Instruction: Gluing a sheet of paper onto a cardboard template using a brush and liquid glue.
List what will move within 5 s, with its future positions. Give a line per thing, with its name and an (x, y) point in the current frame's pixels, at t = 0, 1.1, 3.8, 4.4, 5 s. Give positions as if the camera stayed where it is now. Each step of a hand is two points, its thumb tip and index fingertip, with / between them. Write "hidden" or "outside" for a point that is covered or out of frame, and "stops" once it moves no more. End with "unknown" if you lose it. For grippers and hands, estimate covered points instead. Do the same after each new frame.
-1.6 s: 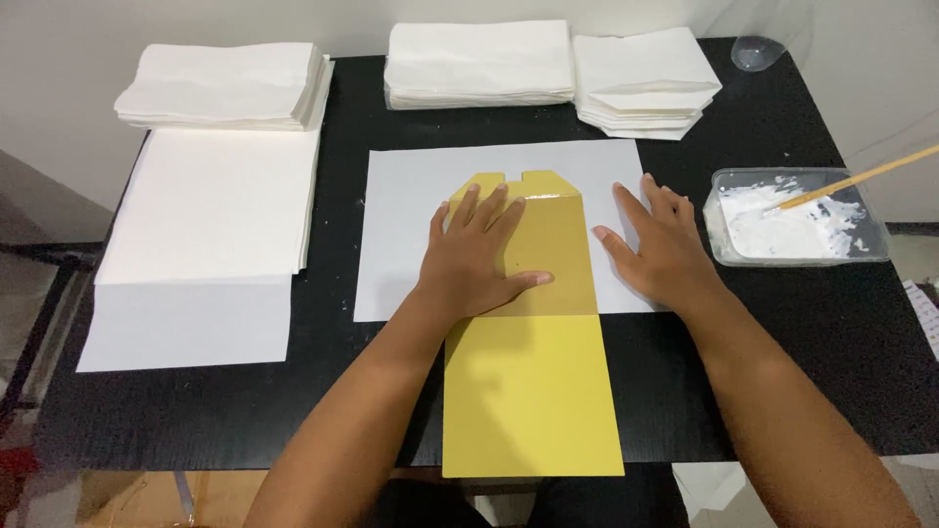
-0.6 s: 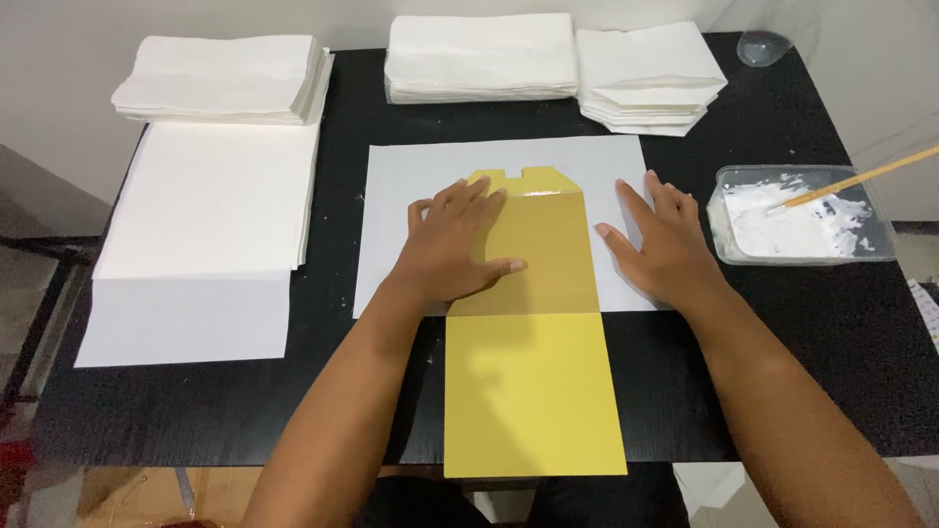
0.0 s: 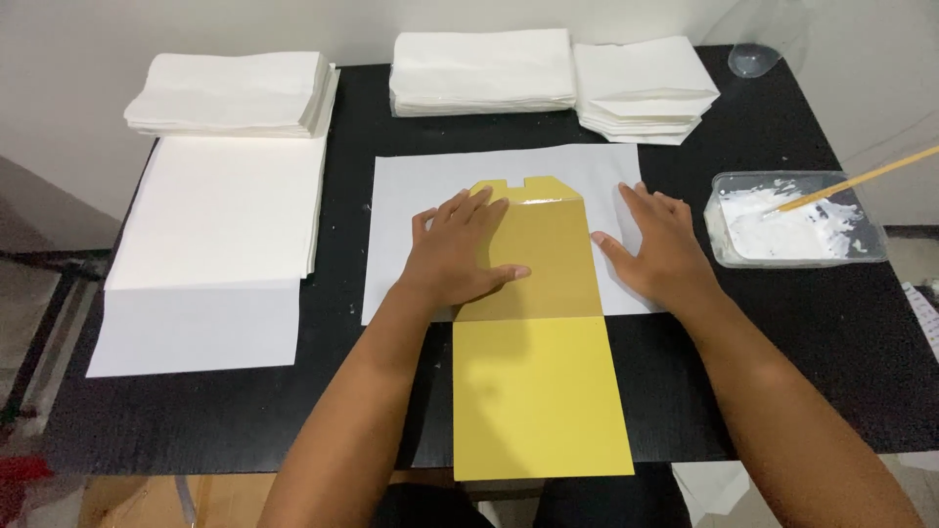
white paper sheet: (508, 233) (483, 234) (527, 242) (525, 234) (520, 238)
left hand: (524, 270)/(504, 204) (520, 270)/(503, 204) (592, 326)/(599, 320) (604, 332)/(599, 274) (605, 335)/(594, 276)
right hand: (601, 236)/(624, 191) (529, 252)/(517, 195) (522, 240)/(515, 227) (535, 208)/(515, 233) (536, 224)/(523, 191)

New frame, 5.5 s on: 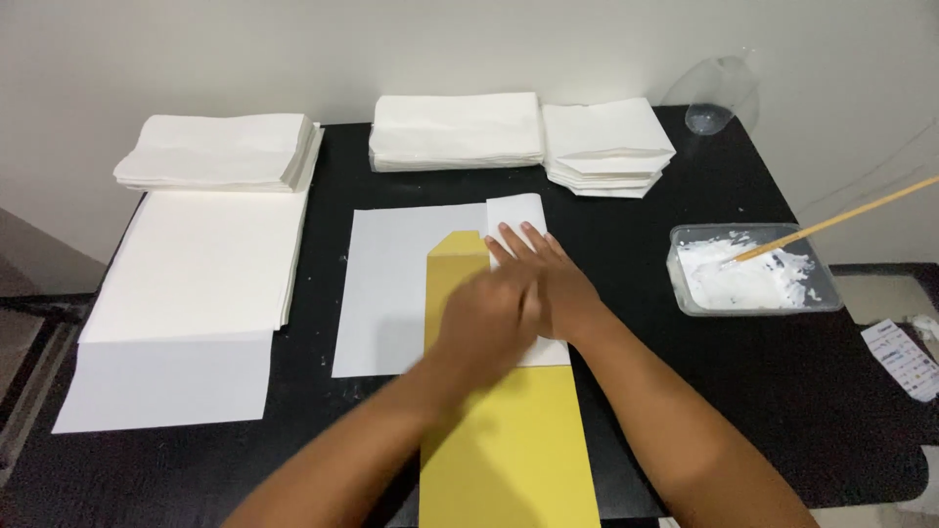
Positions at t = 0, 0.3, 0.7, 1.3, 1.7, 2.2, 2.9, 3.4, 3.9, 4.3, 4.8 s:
left hand: (539, 293)/(530, 294) (549, 233)/(553, 217) (550, 223)/(555, 208) (553, 235)/(556, 209) (559, 249)/(556, 203) (559, 244)/(557, 200) (535, 338)/(541, 294) (538, 371)/(540, 324) (534, 372)/(540, 328) (535, 371)/(540, 327) (533, 362)/(520, 334)
right hand: (504, 287)/(491, 248) (509, 279)/(511, 276) (503, 276)/(495, 254) (519, 318)/(527, 279) (539, 417)/(545, 358) (540, 364)/(546, 317) (560, 369)/(545, 316) (543, 294)/(543, 262) (529, 229)/(537, 204) (488, 235)/(491, 206) (490, 234)/(492, 202)

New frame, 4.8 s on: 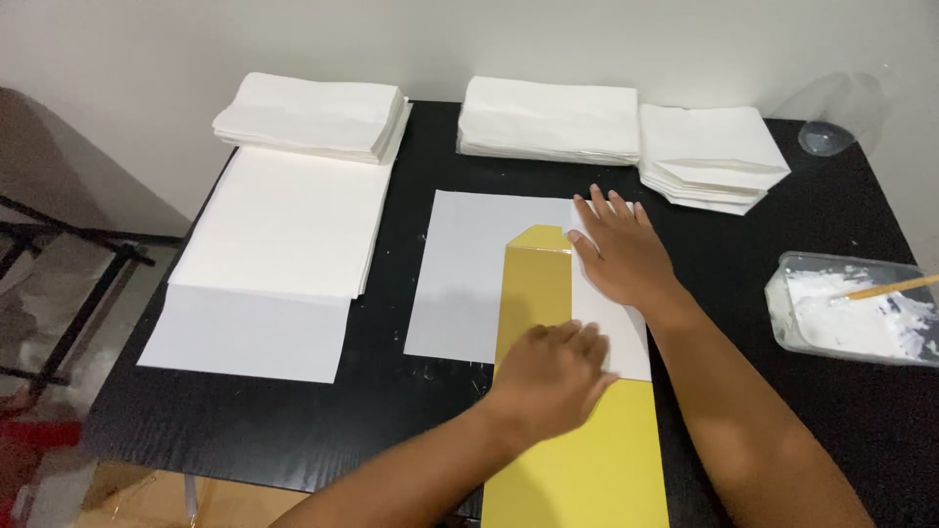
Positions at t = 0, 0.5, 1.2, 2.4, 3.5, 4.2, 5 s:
left hand: (610, 372)/(597, 341) (467, 211)/(442, 180) (470, 206)/(454, 178) (464, 228)/(442, 219) (561, 237)/(557, 250) (577, 250)/(573, 260) (596, 344)/(587, 283)
right hand: (574, 232)/(578, 199) (575, 230)/(578, 202) (575, 230)/(578, 202) (576, 233)/(579, 205) (576, 233)/(578, 204) (587, 230)/(582, 199) (596, 228)/(600, 195)

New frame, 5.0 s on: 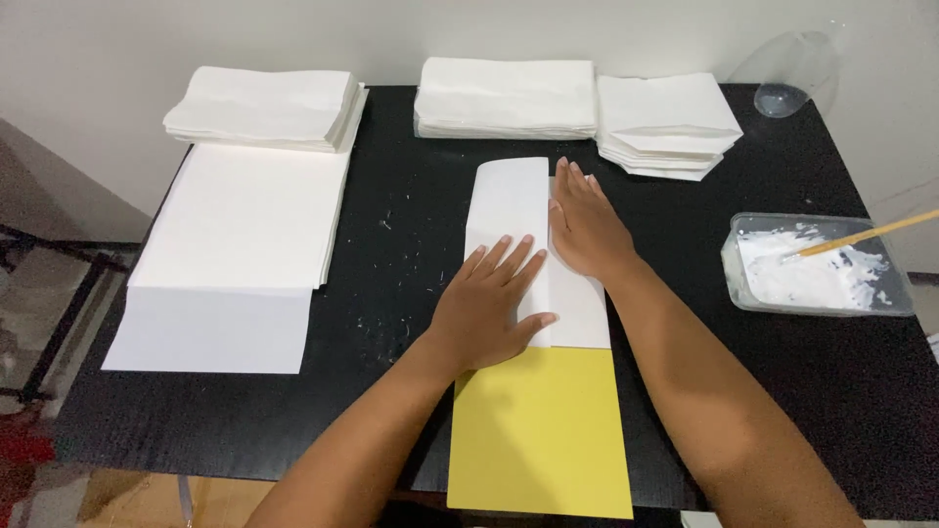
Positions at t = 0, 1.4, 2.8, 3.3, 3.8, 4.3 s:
white paper sheet: (537, 257) (522, 257) (560, 285) (570, 289) stops
yellow cardboard template: (536, 351) (536, 351) (570, 383) (578, 391) stops
left hand: (554, 316)/(544, 257) (549, 314)/(536, 256) (572, 346)/(570, 286) (582, 360)/(579, 294) (563, 307)/(550, 254) (555, 252)/(535, 198)
right hand: (554, 202)/(558, 170) (496, 178)/(490, 162) outside/(598, 496) (632, 435)/(616, 395) (592, 403)/(581, 363) (596, 404)/(582, 363)

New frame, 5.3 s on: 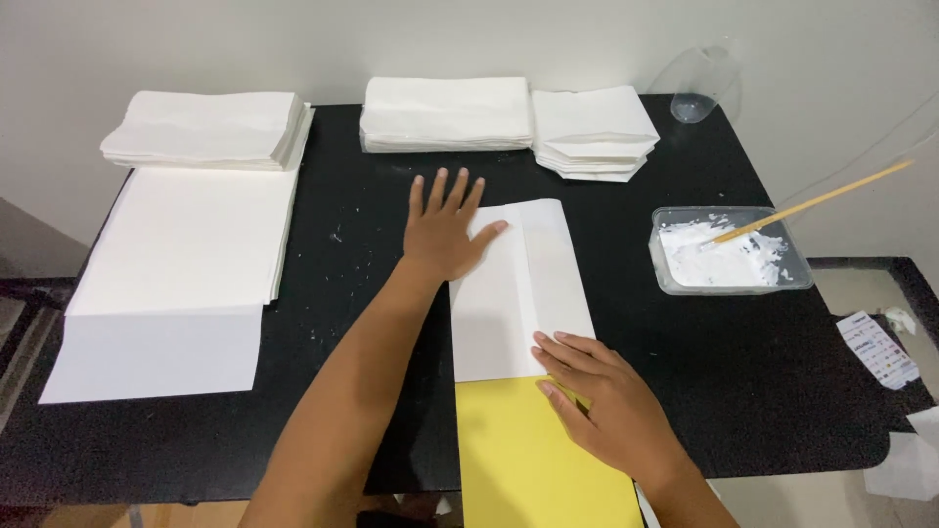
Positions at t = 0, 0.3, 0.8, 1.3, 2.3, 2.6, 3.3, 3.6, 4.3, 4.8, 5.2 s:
left hand: (504, 223)/(480, 179) (518, 277)/(510, 221) (506, 253)/(486, 201) (533, 287)/(529, 230) (537, 285)/(522, 233) (525, 327)/(527, 275) (526, 297)/(526, 249) (502, 253)/(486, 209) (522, 332)/(505, 279) (506, 266)/(477, 216) (530, 398)/(508, 331)

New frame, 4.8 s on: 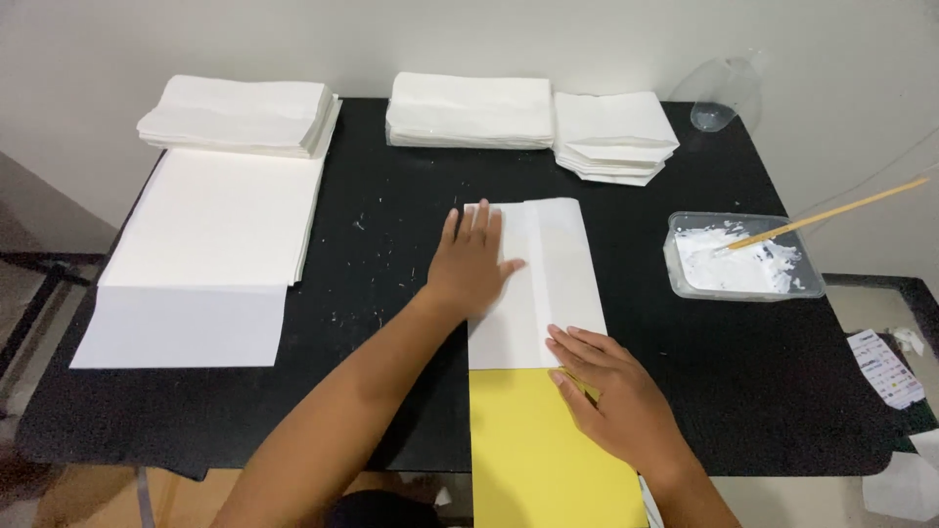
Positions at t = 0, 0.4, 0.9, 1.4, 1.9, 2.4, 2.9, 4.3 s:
white paper sheet: (531, 280) (533, 278) (533, 279) (531, 277) (533, 277) (547, 276) stops
left hand: (521, 262)/(495, 212) (540, 389)/(521, 324) (501, 232)/(478, 201) (523, 388)/(510, 335) (536, 432)/(511, 365) (550, 408)/(529, 358) (542, 337)/(516, 276) (571, 342)/(571, 314)
right hand: (556, 379)/(544, 341) (556, 379)/(544, 341) (557, 377)/(545, 339) (555, 378)/(543, 339) (570, 370)/(562, 336) (579, 369)/(568, 347) (581, 367)/(572, 358) (931, 196)/outside

